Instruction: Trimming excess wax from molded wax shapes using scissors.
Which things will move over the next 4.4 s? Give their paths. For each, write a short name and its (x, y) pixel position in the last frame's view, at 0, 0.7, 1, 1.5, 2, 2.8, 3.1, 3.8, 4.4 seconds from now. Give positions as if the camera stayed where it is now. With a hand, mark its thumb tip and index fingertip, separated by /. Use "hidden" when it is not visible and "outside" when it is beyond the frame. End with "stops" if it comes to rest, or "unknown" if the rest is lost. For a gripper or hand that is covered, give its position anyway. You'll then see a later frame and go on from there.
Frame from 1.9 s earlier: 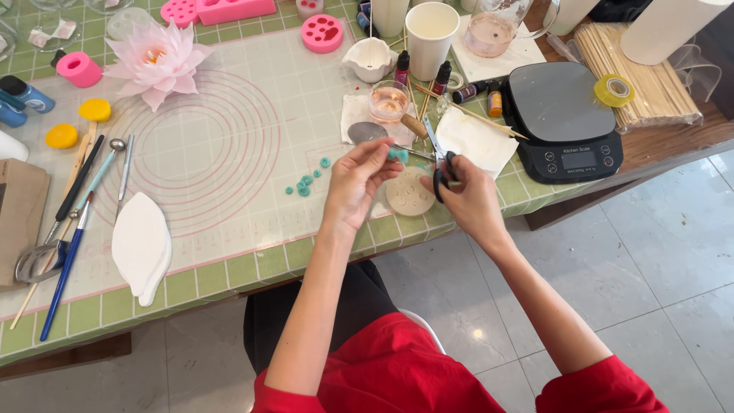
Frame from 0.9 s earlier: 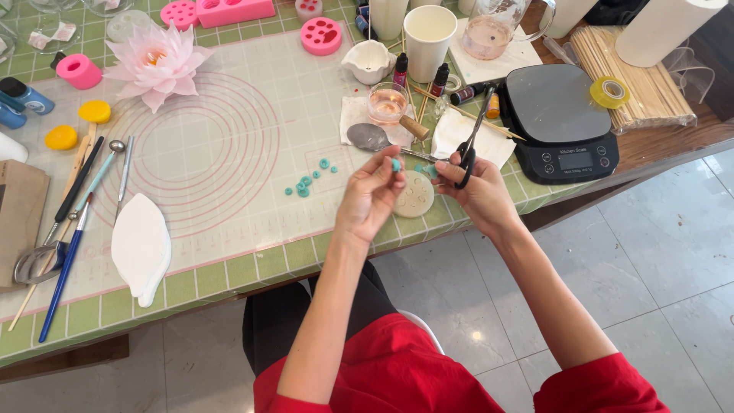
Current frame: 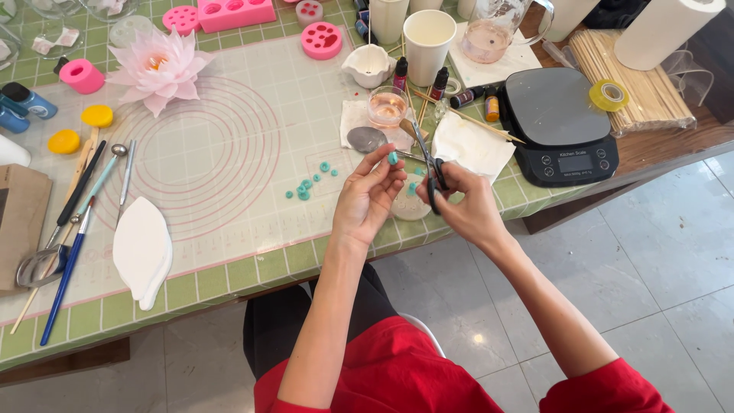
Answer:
black-handled scissors: (430, 168) (420, 181) (420, 183) (424, 188) (427, 189) (436, 193) (450, 192) (454, 153) (472, 156)
small teal wax shape: (392, 158) (395, 154) (394, 157) (397, 160) (398, 163) (405, 166) (410, 167) (429, 176) (430, 170)
left hand: (384, 161)/(391, 146) (386, 160)/(392, 148) (380, 156)/(390, 150) (382, 162)/(389, 155) (385, 163)/(393, 158) (392, 164)/(400, 162) (398, 165)/(400, 156) (422, 178)/(420, 163) (422, 173)/(417, 162)
right hand: (420, 188)/(433, 188) (410, 214)/(448, 201) (409, 216)/(451, 209) (419, 220)/(464, 211) (424, 218)/(463, 216) (434, 214)/(468, 225) (444, 198)/(466, 229) (433, 183)/(426, 165) (439, 170)/(429, 166)

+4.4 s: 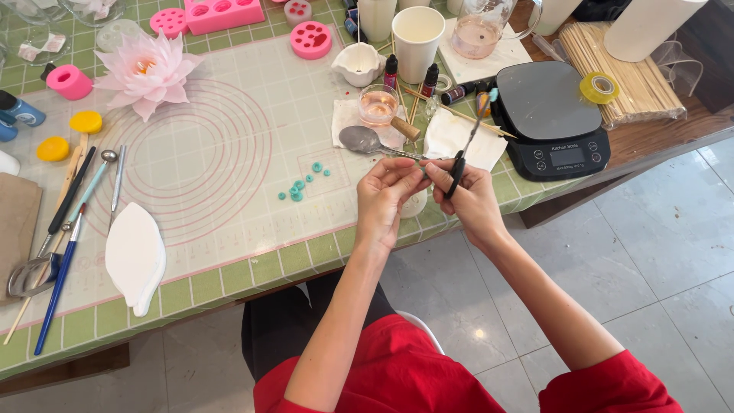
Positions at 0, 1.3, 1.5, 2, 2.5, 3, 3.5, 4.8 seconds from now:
black-handled scissors: (464, 154) (469, 159) (471, 160) (459, 160) (452, 170) (434, 197) (431, 198) (429, 202)
small teal wax shape: (422, 169) (413, 178) (320, 162) (312, 166) (304, 170) stops
small teal wax shape: (405, 186) (405, 186) (405, 186) (405, 186) (403, 170) (400, 152) (413, 155) (406, 159)
left hand: (415, 172)/(410, 161) (423, 186)/(417, 173) (326, 168)/(319, 158) (329, 173)/(327, 165) (409, 178)/(408, 171) (393, 157)/(400, 154) (407, 160)/(404, 160) (405, 166)/(402, 153)
right hand: (432, 169)/(421, 165) (439, 174)/(442, 185) (443, 185)/(454, 199) (458, 173)/(448, 174) (441, 193)/(443, 199) (428, 225)/(442, 223) (429, 214)/(443, 233) (424, 217)/(438, 235)

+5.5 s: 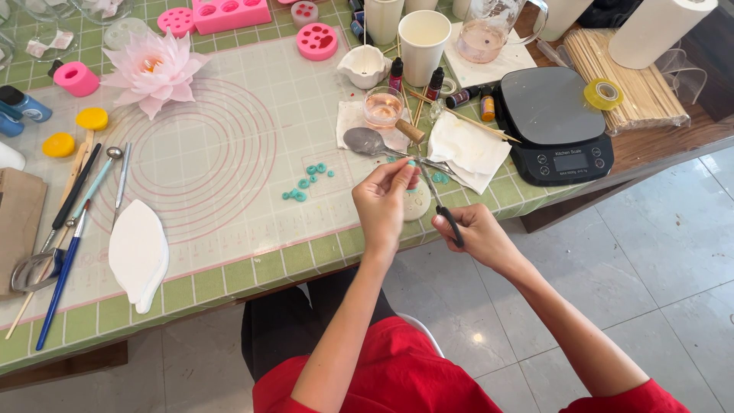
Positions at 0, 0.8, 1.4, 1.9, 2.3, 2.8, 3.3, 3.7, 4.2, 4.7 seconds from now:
black-handled scissors: (440, 206) (442, 198) (440, 201) (440, 201) (440, 201) (441, 203) (445, 206) (453, 205) (466, 167) (462, 167)
small teal wax shape: (413, 163) (418, 174) (415, 177) (413, 177) (412, 176) (411, 177) (413, 180) (414, 170) (423, 183) hidden
left hand: (410, 168)/(411, 159) (411, 177)/(420, 171) (408, 180)/(415, 177) (406, 179)/(414, 178) (403, 179)/(411, 178) (404, 180)/(408, 179) (407, 183)/(413, 182) (405, 172)/(412, 167) (425, 187)/(425, 174) (363, 171)/(359, 166)
right hand: (434, 217)/(453, 242) (430, 234)/(472, 220) (427, 235)/(471, 226) (431, 235)/(477, 223) (430, 233)/(479, 224) (435, 232)/(480, 230) (439, 230)/(478, 235) (448, 210)/(472, 236) (443, 190)/(428, 180) (440, 186)/(443, 189)

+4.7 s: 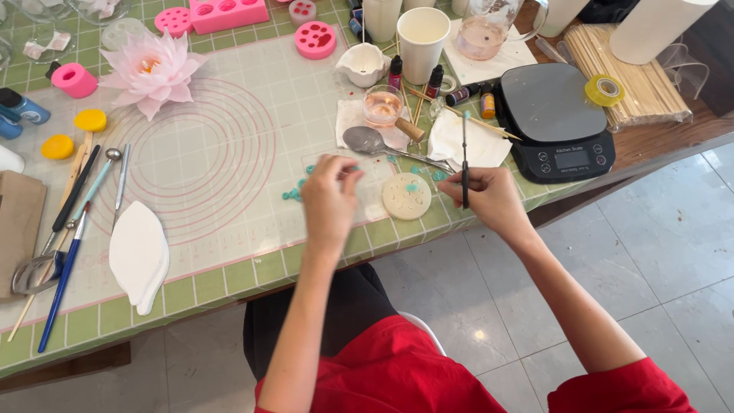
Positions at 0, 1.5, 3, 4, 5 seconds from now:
black-handled scissors: (464, 166) (496, 164) (513, 170) (519, 163) (512, 160)
round translucent silicone mold: (406, 196) (445, 164) (470, 158) (478, 152) (468, 149)
left hand: (365, 171)/(361, 165) (428, 149)/(429, 139) (443, 156)/(449, 142) (462, 157)/(444, 150) (436, 159)/(438, 149)
right hand: (443, 185)/(445, 189) (456, 166)/(456, 163) (476, 165)/(467, 161) (485, 160)/(476, 148) (474, 168)/(466, 145)

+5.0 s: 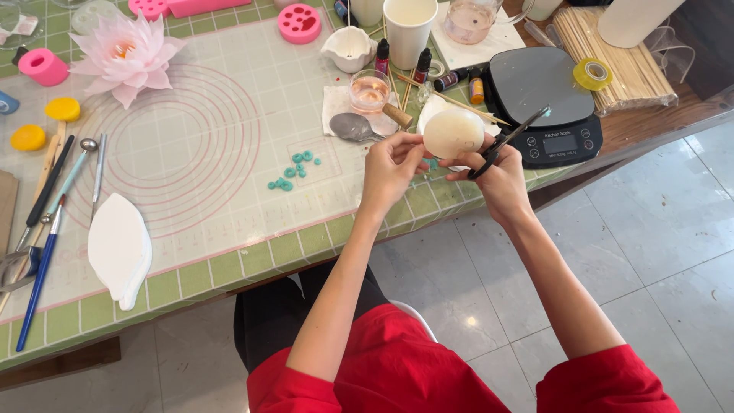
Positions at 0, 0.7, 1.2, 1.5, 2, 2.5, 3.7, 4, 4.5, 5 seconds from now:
black-handled scissors: (499, 146) (486, 151) (496, 153) (489, 155) (508, 157) (448, 150) (356, 125) (368, 121) (449, 158) (450, 155)
round translucent silicone mold: (453, 134) (432, 143) (435, 156) (429, 162) (454, 167) (320, 2) (303, 72) (274, 37) stops
left hand: (423, 147)/(425, 137) (435, 133)/(424, 114) (427, 128)/(435, 137) (424, 121)/(441, 135) (465, 151)/(447, 144) (302, 1)/outside (288, 56)/(265, 32) (329, 59)/(325, 57) (412, 133)/(408, 128) (413, 142)/(391, 153)
right hand: (461, 155)/(453, 132) (446, 167)/(435, 147) (458, 151)/(446, 147) (451, 158)/(438, 152) (479, 163)/(480, 157) (448, 167)/(438, 158) (362, 149)/(382, 151) (376, 144)/(395, 142) (453, 184)/(476, 168) (461, 189)/(488, 159)

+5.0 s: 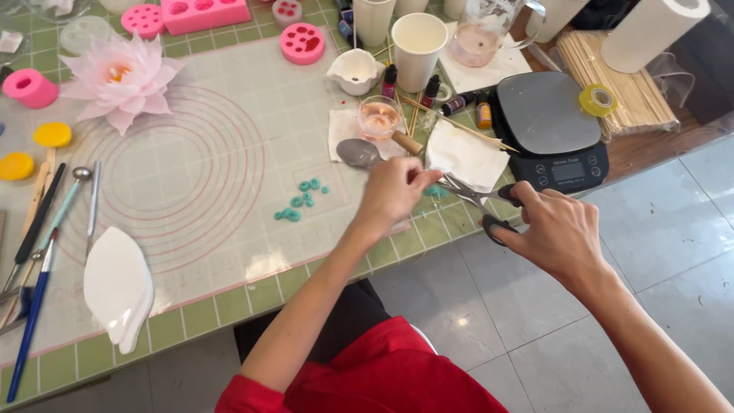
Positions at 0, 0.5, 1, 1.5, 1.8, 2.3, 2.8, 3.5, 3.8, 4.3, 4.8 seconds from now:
black-handled scissors: (485, 202) (451, 208) (420, 195) (400, 200) (400, 200) (400, 200) (400, 200) hidden hidden hidden hidden
bunch of teal wax shapes: (298, 202) (298, 204) (297, 206) (297, 209) (291, 214) (218, 193) (233, 228) (280, 254) (197, 204) (234, 175) hidden
left hand: (441, 182)/(416, 191) (335, 174)/(339, 162) (310, 213)/(314, 202) (294, 226)/(306, 202) (290, 223)/(291, 213) (208, 184)/(211, 176) (205, 208)/(228, 184) (267, 233)/(279, 222) (184, 184)/(192, 173) (216, 156)/(216, 156) (219, 146)/(230, 146)
right hand: (492, 232)/(520, 202) (460, 230)/(478, 199) (436, 210)/(450, 186) (355, 211)/(355, 199) (313, 213)/(302, 191) (286, 223)/(286, 215) (292, 275)/(278, 271) (273, 260)/(262, 250) (295, 246)/(286, 236) (291, 259)/(282, 250) (329, 255)/(318, 243)

